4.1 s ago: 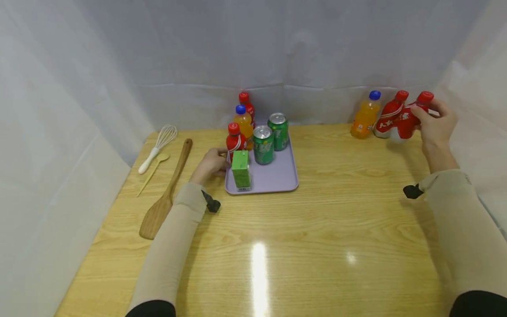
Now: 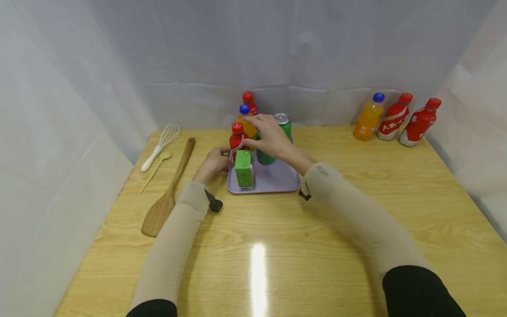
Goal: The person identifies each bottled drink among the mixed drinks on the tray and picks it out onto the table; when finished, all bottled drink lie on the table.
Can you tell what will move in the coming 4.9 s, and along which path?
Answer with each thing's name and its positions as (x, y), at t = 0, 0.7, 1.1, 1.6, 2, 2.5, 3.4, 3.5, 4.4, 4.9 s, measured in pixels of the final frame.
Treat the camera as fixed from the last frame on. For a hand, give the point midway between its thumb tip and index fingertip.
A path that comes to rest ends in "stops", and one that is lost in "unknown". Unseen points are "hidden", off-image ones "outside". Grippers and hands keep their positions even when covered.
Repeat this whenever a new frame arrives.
red drink bottle with red cap: (238, 144) (238, 144) (238, 144) (238, 143) (238, 143) (237, 136) (244, 116) (248, 116) (315, 108) (345, 113)
right hand: (237, 131) (235, 137) (235, 138) (235, 140) (235, 139) (232, 133) (239, 109) (244, 108) (310, 100) (339, 106)

